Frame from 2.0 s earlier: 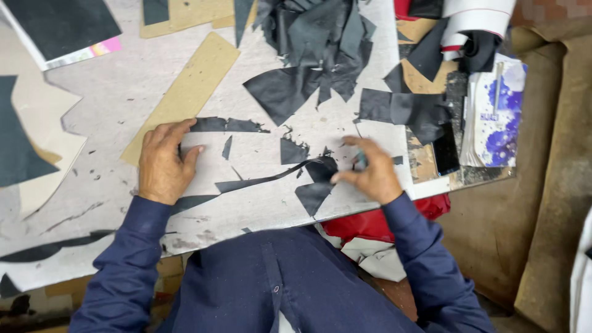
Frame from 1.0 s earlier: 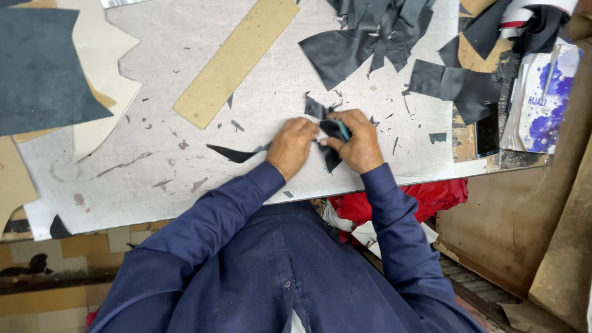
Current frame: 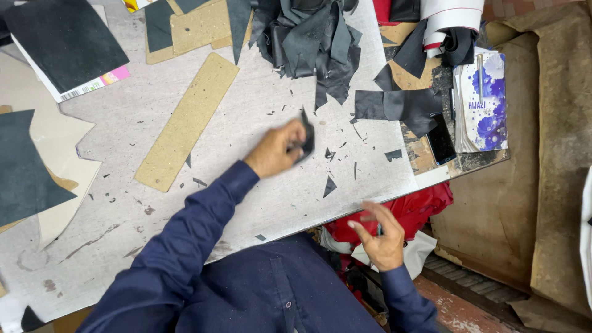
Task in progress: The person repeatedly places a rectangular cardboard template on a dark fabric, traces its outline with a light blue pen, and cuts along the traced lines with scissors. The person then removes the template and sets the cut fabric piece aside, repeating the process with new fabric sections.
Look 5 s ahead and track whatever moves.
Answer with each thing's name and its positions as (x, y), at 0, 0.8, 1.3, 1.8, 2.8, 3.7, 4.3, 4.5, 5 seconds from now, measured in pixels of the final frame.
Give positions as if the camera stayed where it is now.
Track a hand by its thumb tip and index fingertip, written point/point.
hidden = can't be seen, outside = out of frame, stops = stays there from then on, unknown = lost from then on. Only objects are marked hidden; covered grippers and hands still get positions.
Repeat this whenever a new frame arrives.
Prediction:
light blue cutting knife: (332, 223) (311, 151) (309, 150) (310, 151) (324, 148) stops
small dark fabric panel: (304, 137) (199, 79) outside hidden hidden hidden hidden hidden hidden
dark fabric piece with long pointed tail: hidden hidden hidden hidden hidden (183, 64) (219, 146) (225, 146) (215, 143)
left hand: (306, 151)/(306, 139) (175, 59)/(174, 50) outside (285, 3)/(279, 9) (236, 139)/(238, 109) (184, 67)/(200, 67) (188, 134)/(183, 120) (198, 150)/(181, 123) (184, 155)/(167, 156)
right hand: (350, 224)/(363, 204) (306, 143)/(316, 147) (304, 143)/(315, 150) (305, 143)/(317, 153) (339, 238)/(329, 234) (305, 167)/(311, 168) (273, 169)/(265, 156) (283, 171)/(277, 151) (290, 147)/(287, 140)

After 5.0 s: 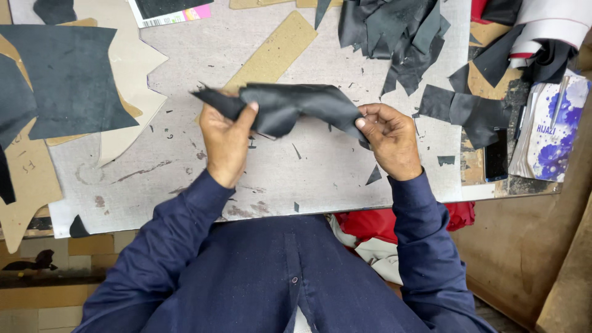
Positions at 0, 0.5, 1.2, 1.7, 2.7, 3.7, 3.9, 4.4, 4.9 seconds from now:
rectangular cardboard template: (266, 59) (266, 59) (266, 59) (266, 59) (256, 71) (326, 140) (338, 144) stops
light blue cutting knife: (388, 136) (388, 136) (388, 136) (388, 136) (388, 136) (405, 136) (445, 143) (399, 163) (404, 157)
dark fabric piece with long pointed tail: (289, 105) (294, 129) (326, 39) (325, 114) (322, 121) (325, 108) stops
left hand: (255, 110)/(239, 106) (281, 158)/(268, 128) (281, 117)/(285, 121) (255, 137)/(243, 143) (236, 123)/(213, 91) (280, 171)/(274, 142) (280, 163)/(283, 144) (274, 167)/(278, 157) (275, 169)/(276, 155)
right hand: (358, 127)/(356, 119) (302, 128)/(312, 84) (352, 61)/(388, 28) (350, 135)/(356, 127) (262, 196)/(288, 129) (408, 153)/(418, 137) (427, 154)/(436, 140) (382, 163)/(397, 148) (386, 160)/(395, 146)

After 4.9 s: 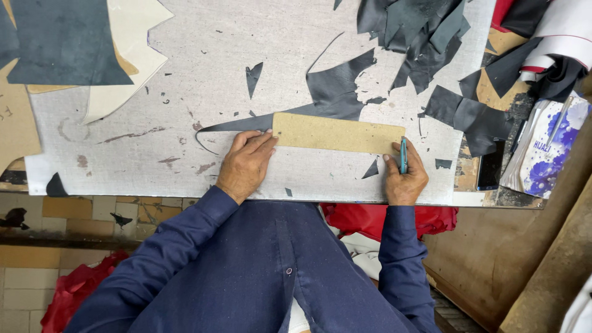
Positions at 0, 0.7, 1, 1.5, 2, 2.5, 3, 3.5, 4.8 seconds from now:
rectangular cardboard template: (339, 134) (339, 134) (339, 135) (339, 135) (339, 135) (342, 142) (357, 111) (385, 36) (385, 36)
light blue cutting knife: (403, 155) (405, 154) (407, 153) (408, 154) (413, 152) (416, 143) (438, 138) (362, 120) (472, 175)
dark fabric piece with long pointed tail: (331, 94) (331, 94) (331, 94) (331, 94) (331, 94) (331, 94) (320, 122) (332, 103) (442, 25)
left hand: (273, 151)/(275, 138) (274, 150)/(277, 138) (274, 149)/(277, 137) (274, 149)/(276, 138) (274, 148)/(276, 138) (274, 148)/(275, 137) (271, 143)/(266, 120) (296, 144)/(299, 137) (447, 61)/(448, 25)
right hand: (386, 157)/(396, 144) (388, 155)/(398, 142) (386, 155)/(400, 140) (387, 158)/(399, 143) (388, 155)/(404, 140) (395, 146)/(395, 142) (413, 140)/(411, 136) (343, 132)/(346, 126) (454, 176)/(452, 171)

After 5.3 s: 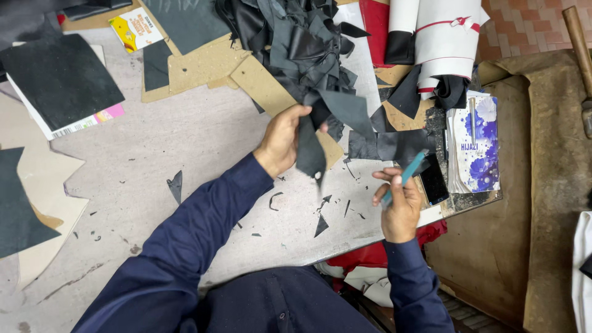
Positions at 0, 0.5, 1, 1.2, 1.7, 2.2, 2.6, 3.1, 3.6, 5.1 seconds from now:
rectangular cardboard template: (278, 100) (278, 100) (278, 100) (278, 100) (278, 100) (278, 100) (278, 100) (266, 99) (254, 86) (247, 189)
light blue cutting knife: (405, 176) (314, 177) (281, 201) (300, 200) (327, 158) (325, 162) (325, 162) hidden hidden (328, 143)
dark fabric strip: (319, 125) (268, 191) (245, 199) (232, 203) (202, 193) (206, 192) (216, 197) (207, 196) (208, 202) (145, 215)
left hand: (306, 99)/(326, 107) (270, 196)/(273, 186) (252, 208)/(251, 182) (225, 196)/(214, 172) (162, 199)/(147, 199) (164, 196)/(150, 203) (166, 197)/(151, 200) (274, 241)/(248, 187) (206, 231)/(156, 193) (233, 216)/(237, 196)
right hand: (394, 177)/(384, 171) (301, 186)/(306, 176) (266, 215)/(266, 210) (276, 214)/(282, 211) (333, 173)/(332, 159) (255, 165)/(265, 162) (281, 171)/(289, 168) (286, 139)/(291, 112) (276, 98)/(260, 84) (342, 141)/(335, 130)

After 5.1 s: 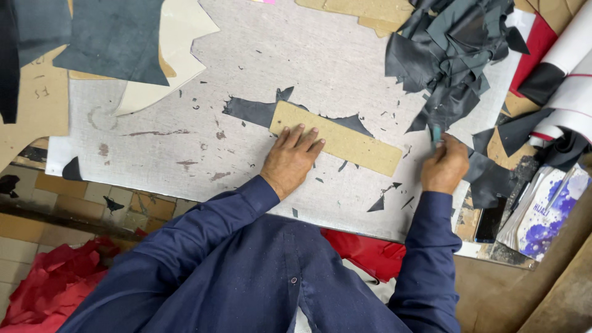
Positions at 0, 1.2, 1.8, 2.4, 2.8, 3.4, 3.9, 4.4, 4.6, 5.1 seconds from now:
rectangular cardboard template: (336, 139) (344, 142) (345, 141) (322, 82) (322, 82) (322, 82) (322, 82) (322, 82) (326, 79) (393, 147)
light blue cutting knife: (437, 136) hidden (411, 161) (364, 147) (368, 179) (541, 221) (376, 160) (398, 199) (411, 171) (428, 182)
dark fabric strip: (259, 112) (259, 112) (259, 112) (295, 123) (298, 130) (489, 192) (477, 187) stops
small dark fabric offcut: hidden hidden hidden hidden hidden (254, 113) (260, 113) (345, 222) stops
left hand: (308, 155)/(321, 140) (306, 156)/(310, 151) (312, 147)/(316, 114) (342, 154)/(355, 133) (345, 159)/(345, 148) (307, 142)/(301, 134) (257, 122)/(257, 104) (333, 167)/(343, 154) (294, 103)/(293, 60) (368, 137)/(370, 132)
right hand: (446, 142)/(446, 129) (300, 110)/(290, 101) (407, 172)/(411, 166) (361, 152)/(368, 139) (358, 191)/(369, 172) (529, 202)/(537, 204) (368, 164)/(370, 156) (387, 200)/(389, 193) (400, 174)/(414, 165) (392, 161)/(403, 147)

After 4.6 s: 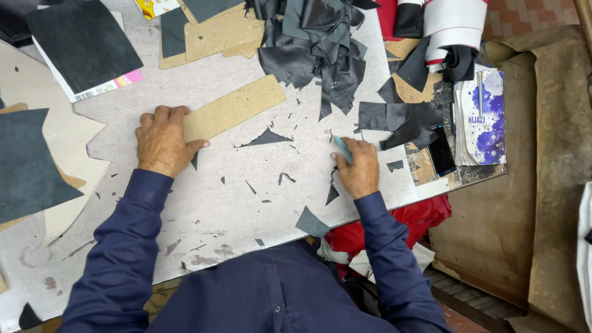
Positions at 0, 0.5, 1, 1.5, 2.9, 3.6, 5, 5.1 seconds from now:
rectangular cardboard template: (224, 113) (313, 137) (376, 114) stops
light blue cutting knife: (342, 148) (362, 151) stops
grey-black fabric piece: hidden hidden hidden (226, 156) (114, 149) stops
large glossy dark fabric piece: hidden hidden hidden (249, 88) (274, 164) (263, 162) (238, 159) (234, 159)
left hand: (209, 146)/(186, 113) (280, 142)/(283, 137) outside (253, 129)/(243, 123) (229, 154)/(235, 153) (223, 173)/(209, 157) (202, 171)/(187, 154) (193, 171)/(180, 156)
right hand: (334, 156)/(340, 142) (315, 150)/(319, 133) (338, 169)/(350, 163) (327, 166)/(331, 166) (329, 183)/(322, 160) (330, 174)/(330, 163) (263, 201)/(283, 141) (241, 216)/(260, 147)

